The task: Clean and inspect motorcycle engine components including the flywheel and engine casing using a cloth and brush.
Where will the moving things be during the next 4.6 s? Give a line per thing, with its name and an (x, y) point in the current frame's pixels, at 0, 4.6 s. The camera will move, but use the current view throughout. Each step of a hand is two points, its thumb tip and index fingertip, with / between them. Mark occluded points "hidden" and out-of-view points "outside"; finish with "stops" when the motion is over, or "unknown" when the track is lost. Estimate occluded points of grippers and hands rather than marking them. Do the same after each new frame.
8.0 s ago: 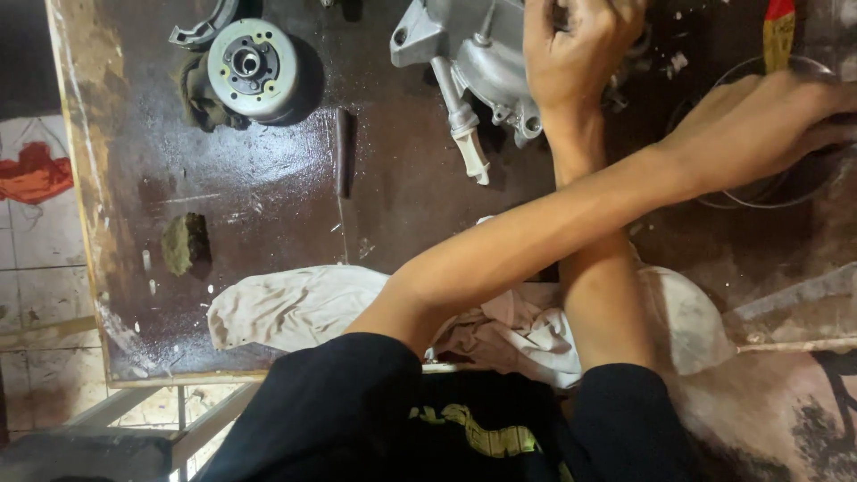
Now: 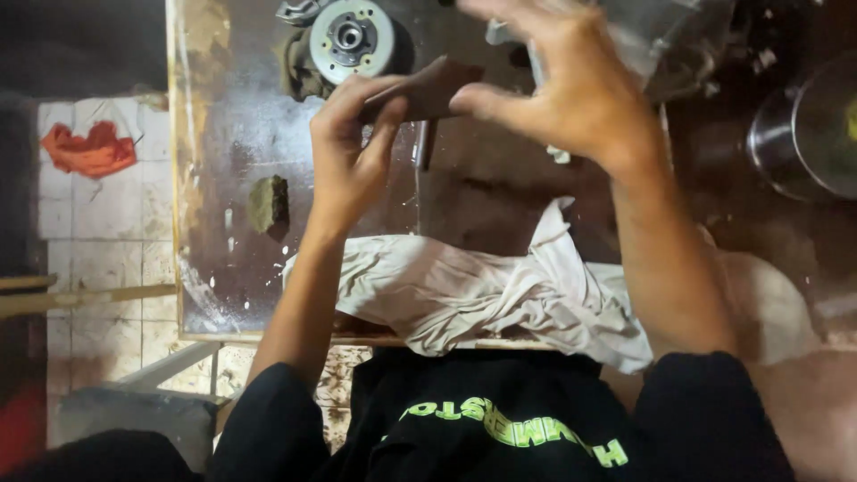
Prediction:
round metal flywheel: (352, 40) (397, 53)
left hand: (391, 99)/(392, 79) (318, 37)/(369, 10)

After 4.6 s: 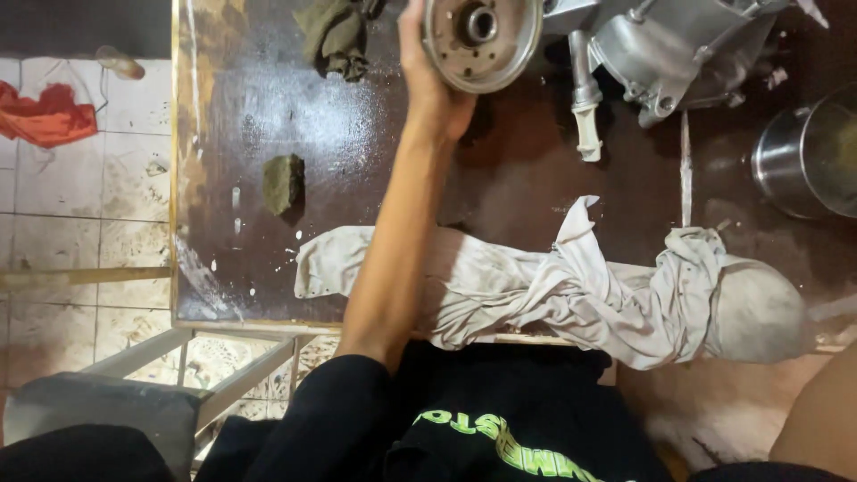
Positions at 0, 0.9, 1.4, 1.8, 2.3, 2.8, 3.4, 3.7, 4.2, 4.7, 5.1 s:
round metal flywheel: (482, 36) (479, 43) (462, 43) (471, 30) (482, 34) (503, 66) (486, 74) (465, 59) (461, 48) (470, 51) (458, 50)
folded sandpaper sheet: hidden hidden (510, 22) (501, 68) outside outside outside outside (467, 1) outside (486, 12)
left hand: (408, 4)/outside (417, 34)/(460, 12) (401, 34)/(448, 8) (414, 33)/(458, 8) (415, 19)/(463, 0) (474, 24)/(496, 21) (479, 51)/(499, 35) (407, 51)/(483, 31) (422, 42)/(472, 18) (409, 24)/outside (405, 34)/outside

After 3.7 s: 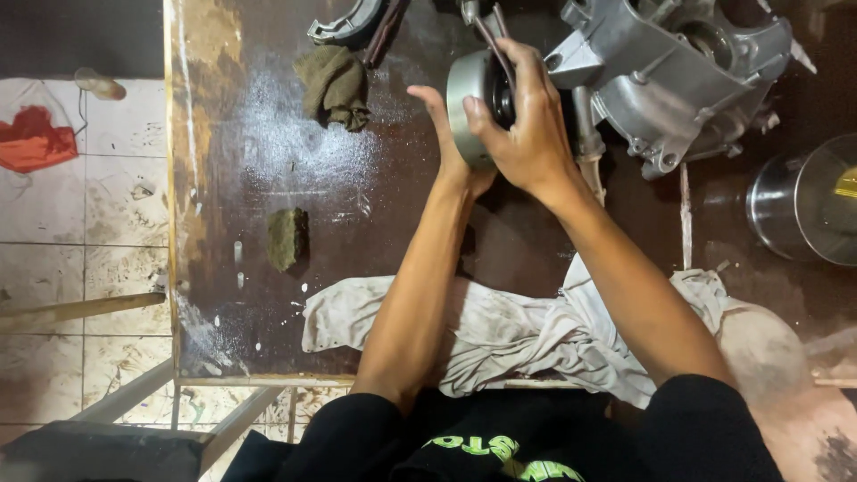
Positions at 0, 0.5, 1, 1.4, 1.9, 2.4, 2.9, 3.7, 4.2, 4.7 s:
round metal flywheel: (479, 107) (477, 99) (487, 103) (474, 101) (467, 95) (464, 91) (474, 95) (477, 103) (478, 108) (471, 112)
folded sandpaper sheet: (494, 37) (488, 59) (521, 33) (505, 65) (453, 95) (459, 87) (462, 102) (495, 87) (478, 102) (479, 95)
left hand: (417, 93)/(494, 72) (434, 87)/(486, 64) (425, 77)/(492, 40) (420, 87)/(475, 41) (417, 83)/(459, 27) (412, 77)/(460, 26) (426, 77)/(478, 27) (427, 78)/(481, 31) (433, 85)/(487, 42) (426, 87)/(480, 40)
right hand: (468, 105)/(504, 45) (447, 134)/(483, 38) (544, 72)/(536, 43) (527, 89)/(508, 66) (444, 135)/(460, 78) (482, 102)/(475, 77) (495, 114)/(477, 96) (515, 111)/(505, 91) (495, 124)/(491, 109) (493, 121)/(487, 104)

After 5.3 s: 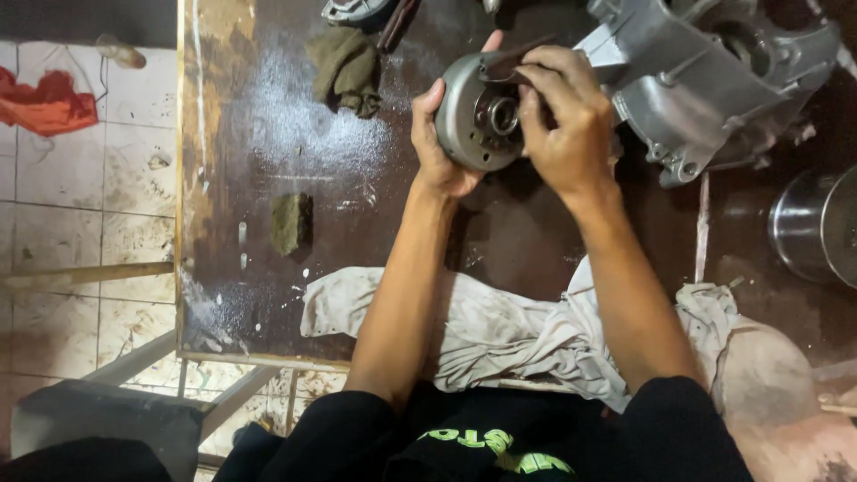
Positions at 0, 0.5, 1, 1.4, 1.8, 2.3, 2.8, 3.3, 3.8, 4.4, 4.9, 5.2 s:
round metal flywheel: (483, 111) (474, 109) (477, 113) (479, 115) (475, 112) (480, 110) (477, 115) (478, 113) (477, 112) (488, 104) (488, 104) (476, 94)
folded sandpaper sheet: (514, 64) (468, 98) (499, 74) (488, 104) (491, 98) (495, 99) (489, 100) (493, 91) (494, 88) (517, 64) (513, 69) (526, 62)
left hand: (430, 85)/(493, 44) (419, 83)/(498, 41) (426, 90)/(496, 47) (431, 91)/(499, 47) (424, 88)/(490, 44) (432, 90)/(497, 49) (429, 91)/(490, 51) (426, 90)/(491, 48) (431, 88)/(492, 42) (432, 85)/(492, 36) (429, 88)/(491, 40) (417, 82)/(480, 29)
right hand: (531, 94)/(521, 79) (481, 134)/(473, 112) (489, 120)/(486, 102) (478, 132)/(491, 121) (487, 132)/(492, 108) (495, 136)/(489, 103) (495, 132)/(488, 101) (495, 128)/(490, 98) (498, 119)/(492, 95) (494, 122)/(488, 97) (491, 133)/(484, 109) (519, 111)/(517, 85)

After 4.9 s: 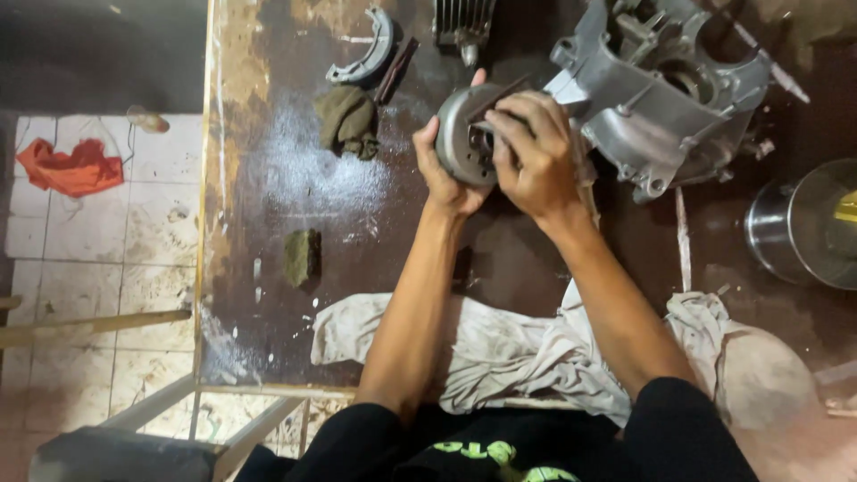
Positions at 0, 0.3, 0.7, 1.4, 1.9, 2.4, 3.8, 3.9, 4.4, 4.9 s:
folded sandpaper sheet: (501, 102) (512, 96) (539, 121) (514, 112) (516, 130) (516, 118) (520, 127) (519, 102) (514, 132) (513, 125)
left hand: (427, 122)/(481, 78) (416, 117)/(471, 70) (405, 117)/(465, 63) (421, 127)/(478, 72) (418, 125)/(479, 72) (418, 127)/(469, 72) (428, 124)/(483, 81) (432, 125)/(485, 86) (429, 121)/(486, 76) (426, 126)/(483, 83)
right hand: (484, 159)/(478, 138) (509, 138)/(505, 116) (538, 129)/(538, 106) (519, 124)/(518, 109) (500, 143)/(499, 119) (499, 132)/(494, 110) (504, 112)/(507, 108) (508, 100)/(509, 95) (506, 117)/(507, 114) (506, 113)/(505, 105)

